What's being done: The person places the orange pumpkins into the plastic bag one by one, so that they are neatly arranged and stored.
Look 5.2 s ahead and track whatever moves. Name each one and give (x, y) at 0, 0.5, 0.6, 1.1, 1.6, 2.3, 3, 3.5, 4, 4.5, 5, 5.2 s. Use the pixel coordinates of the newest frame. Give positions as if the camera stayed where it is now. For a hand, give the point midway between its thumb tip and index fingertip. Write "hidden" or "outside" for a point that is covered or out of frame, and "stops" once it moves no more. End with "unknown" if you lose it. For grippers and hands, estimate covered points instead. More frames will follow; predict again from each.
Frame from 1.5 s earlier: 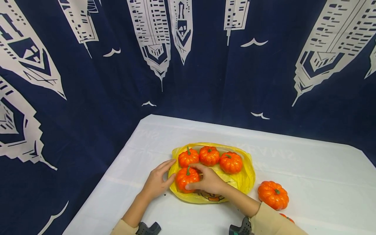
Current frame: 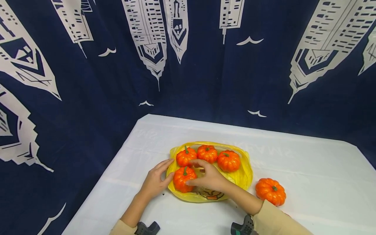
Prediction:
small orange pumpkin: (270, 192) (270, 192) (270, 192) (270, 192) (270, 192) (270, 192) (272, 193) (272, 192) (273, 191) (270, 185) (258, 178) (251, 177)
right hand: (192, 172) (209, 169) (213, 169) (237, 170) (264, 172) (285, 177) (279, 182) (278, 183) (279, 181) (277, 175) (266, 169) (259, 168)

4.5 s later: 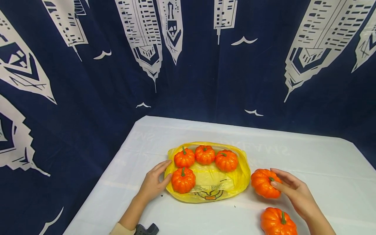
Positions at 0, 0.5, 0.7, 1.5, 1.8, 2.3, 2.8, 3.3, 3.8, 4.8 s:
small orange pumpkin: (266, 183) (254, 176) (247, 176) (223, 171) (216, 172) (211, 173) (207, 174) stops
right hand: (274, 174) (262, 168) (256, 167) (229, 162) (223, 163) (219, 165) (215, 167) (215, 169) (214, 169) (226, 175)

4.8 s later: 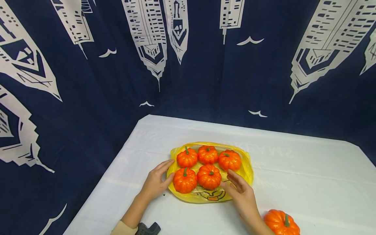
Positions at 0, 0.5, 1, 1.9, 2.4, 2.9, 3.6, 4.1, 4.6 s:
small orange pumpkin: (281, 224) (281, 224) (281, 224) (281, 224) (281, 224) (283, 223) (281, 221) (269, 209) (250, 188)
right hand: (229, 176) (245, 187) (268, 201) (297, 214) (293, 216) (290, 216) (291, 214) (279, 199) (259, 180)

